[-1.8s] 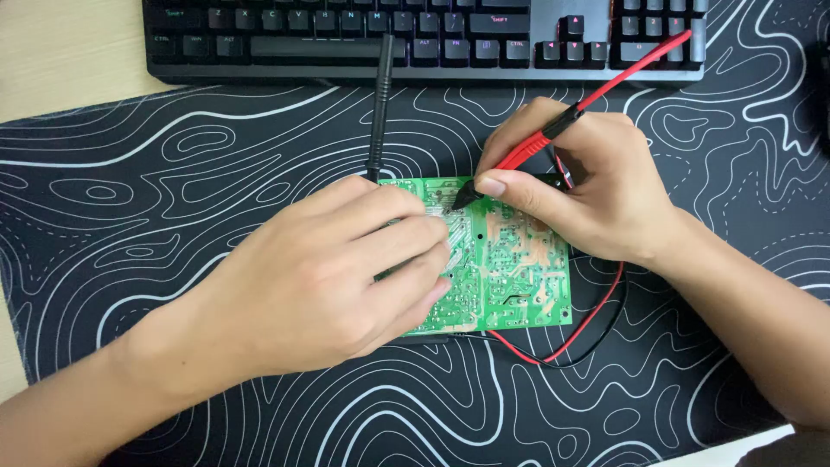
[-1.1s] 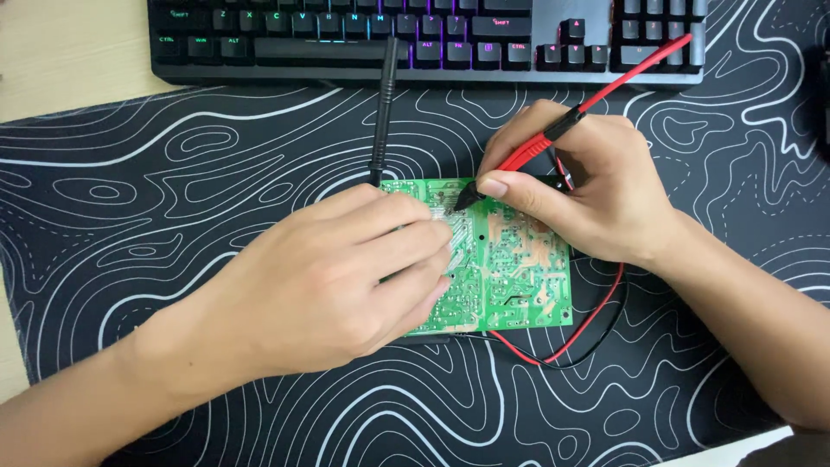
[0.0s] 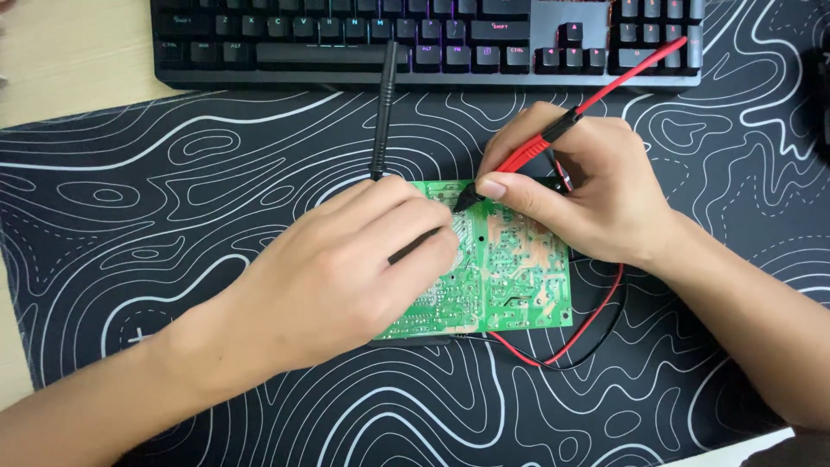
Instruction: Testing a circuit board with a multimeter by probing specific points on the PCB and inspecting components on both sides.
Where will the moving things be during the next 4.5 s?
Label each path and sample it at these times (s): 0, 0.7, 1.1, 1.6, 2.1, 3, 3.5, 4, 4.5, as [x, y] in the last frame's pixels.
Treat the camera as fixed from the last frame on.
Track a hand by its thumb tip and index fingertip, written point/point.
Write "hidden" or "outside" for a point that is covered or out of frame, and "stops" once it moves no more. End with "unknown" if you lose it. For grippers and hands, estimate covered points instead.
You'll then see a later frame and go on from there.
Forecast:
left hand: [436, 232]/[428, 250] [429, 217]/[424, 247] [418, 216]/[425, 243] [432, 217]/[429, 246] [436, 218]/[429, 251] [367, 231]/[425, 225] [431, 214]/[423, 247] [438, 218]/[428, 250] [406, 241]/[413, 249]
right hand: [483, 181]/[488, 175] [484, 182]/[488, 176] [484, 182]/[491, 175] [485, 181]/[490, 175] [485, 188]/[495, 179] [481, 187]/[490, 175] [479, 195]/[494, 179] stops

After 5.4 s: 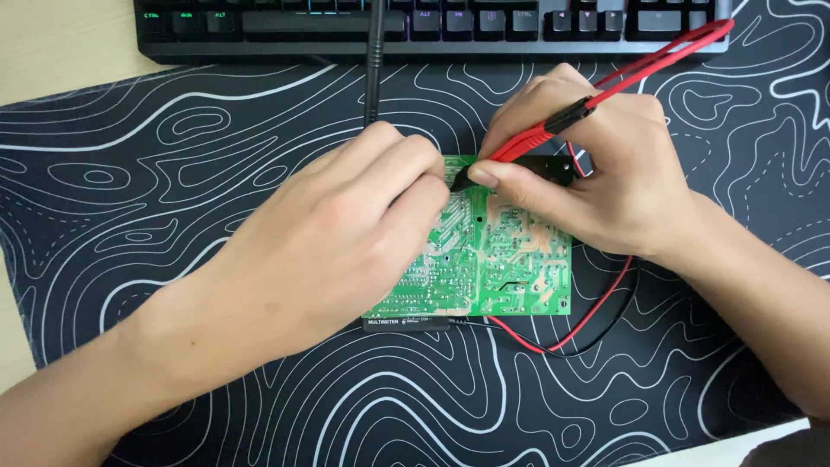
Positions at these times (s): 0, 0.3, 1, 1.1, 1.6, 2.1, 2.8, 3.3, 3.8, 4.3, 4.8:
black multimeter probe: [372, 99] [371, 95] [368, 89] [359, 90] [340, 86] [348, 103] [347, 96] [350, 114] [347, 104] [345, 99] [349, 114]
left hand: [389, 197]/[418, 209] [413, 195]/[422, 205] [422, 194]/[425, 207] [425, 190]/[424, 202] [421, 183]/[410, 201] [421, 189]/[428, 193] [428, 179]/[423, 204] [447, 226]/[424, 227] [412, 195]/[415, 227] [409, 195]/[417, 215] [465, 307]/[427, 240]

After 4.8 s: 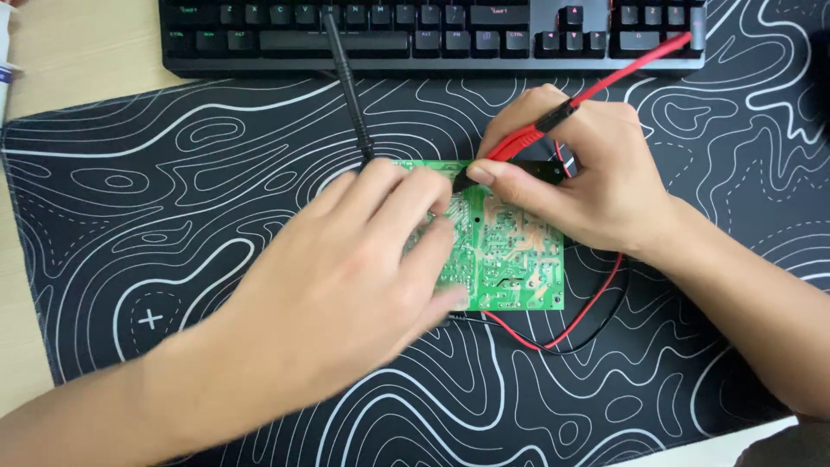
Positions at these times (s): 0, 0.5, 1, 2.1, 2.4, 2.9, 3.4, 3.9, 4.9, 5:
green and black circuit board: [468, 237] [468, 237] [468, 237] [517, 236] [479, 225] [486, 218] [418, 183] [412, 208] [424, 228] [419, 229]
red multimeter probe: [516, 143] [568, 72] [563, 123] [528, 152] stops
black multimeter probe: [357, 119] [350, 107] [340, 97] [319, 159] hidden hidden hidden hidden [364, 126] [364, 126]
left hand: [463, 299]/[427, 235] [470, 333]/[469, 154] [373, 126]/[303, 143] [315, 139]/[337, 153] [322, 212]/[320, 230] [395, 189]/[384, 113] [361, 275]/[356, 101] [369, 314]/[382, 115] [395, 312]/[400, 170] [389, 311]/[401, 157]
right hand: [474, 169]/[489, 161] [523, 84]/[530, 91] [548, 140]/[623, 166] [642, 190]/[506, 216] [554, 155]/[475, 232] [573, 92]/[441, 221] [578, 119]/[569, 119] [495, 198]/[495, 182] [540, 183]/[524, 174] [524, 196]/[516, 184]

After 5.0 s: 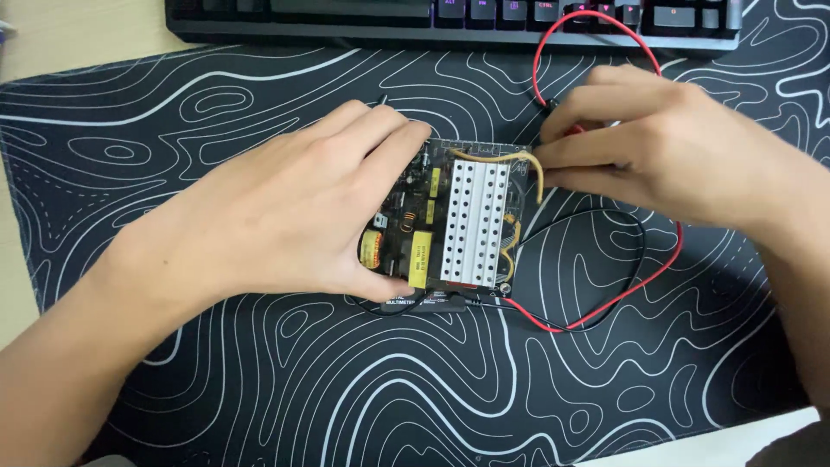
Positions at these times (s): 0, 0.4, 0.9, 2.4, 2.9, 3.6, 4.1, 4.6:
green and black circuit board: [434, 214] [441, 213] [439, 219] [439, 237] [439, 231] [428, 239] [441, 228] [452, 213]
left hand: [401, 299]/[420, 137] [415, 303]/[409, 148] [422, 304]/[408, 152] [422, 301]/[397, 193] [419, 298]/[403, 187] [427, 293]/[396, 190] [420, 297]/[418, 180] [422, 300]/[435, 137]
right hand: [546, 182]/[537, 169] [541, 171]/[544, 154] [551, 197]/[491, 207] [396, 205]/[427, 213] [405, 198]/[440, 201] [421, 188]/[448, 205] [414, 184]/[421, 199] [471, 140]/[485, 126]

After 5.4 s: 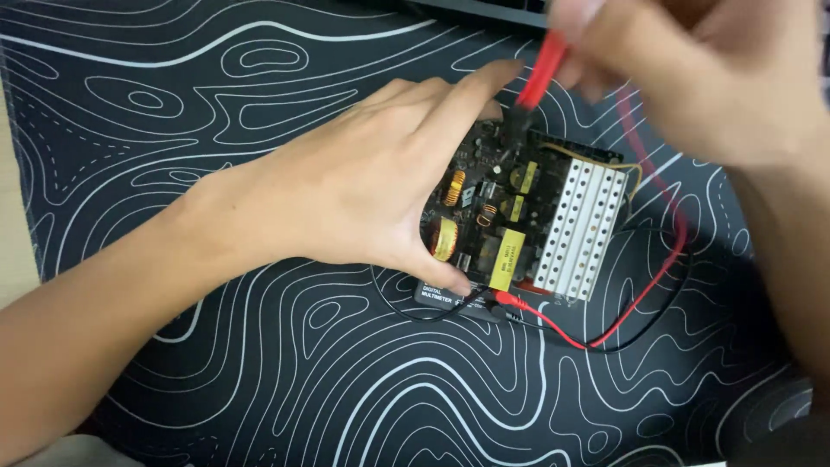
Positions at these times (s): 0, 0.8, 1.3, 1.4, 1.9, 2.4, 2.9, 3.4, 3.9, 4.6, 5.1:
green and black circuit board: [519, 214] [508, 214] [518, 206] [519, 209] [526, 197] [529, 198] [529, 199] [533, 188] [536, 190] [529, 189] [527, 189]
red multimeter probe: [541, 75] [559, 189] [497, 234] [490, 247] [508, 257] [509, 267] [510, 277] [511, 287] [517, 262] [505, 265] [501, 256]
left hand: [472, 311]/[523, 77] [464, 307]/[512, 120] [468, 307]/[511, 119] [471, 296]/[512, 122] [503, 290]/[501, 120] [494, 287]/[498, 126] [498, 284]/[496, 125] [510, 273]/[484, 114] [514, 264]/[474, 119] [474, 288]/[484, 103] [538, 311]/[482, 97]
right hand: outside/[574, 36] [573, 211]/[577, 166] [506, 307]/[507, 255] [483, 309]/[477, 267] [483, 227]/[514, 208] [504, 252]/[485, 225] [511, 257]/[504, 233] [481, 359]/[528, 230] [516, 297]/[551, 326] [460, 330]/[542, 341] [603, 361]/[632, 345]

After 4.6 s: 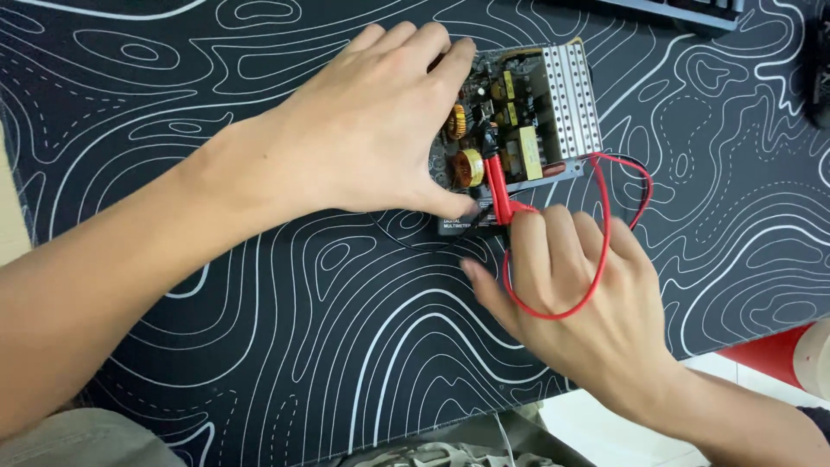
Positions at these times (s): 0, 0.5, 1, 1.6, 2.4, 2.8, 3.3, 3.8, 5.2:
green and black circuit board: [511, 122] [512, 118] [509, 116] [505, 123] [503, 111] [510, 108] [506, 111] [517, 104] [506, 115]
red multimeter probe: [498, 188] [496, 176] [493, 187] [501, 198] [535, 212] [546, 198] stops
left hand: [470, 219]/[467, 46] [532, 221]/[466, 40] [509, 236]/[474, 34] [500, 258]/[477, 37] [463, 130]/[473, 118] [475, 122]/[457, 111] [463, 132]/[480, 130] [476, 135]/[483, 145] [427, 119]/[431, 132]
right hand: [462, 255]/[535, 252] [591, 248]/[613, 231] [545, 185]/[536, 31] [501, 184]/[520, 116] [548, 287]/[581, 250] [561, 175]/[564, 20] [545, 181]/[528, 42] [553, 171]/[539, 27] [527, 188]/[552, 54]

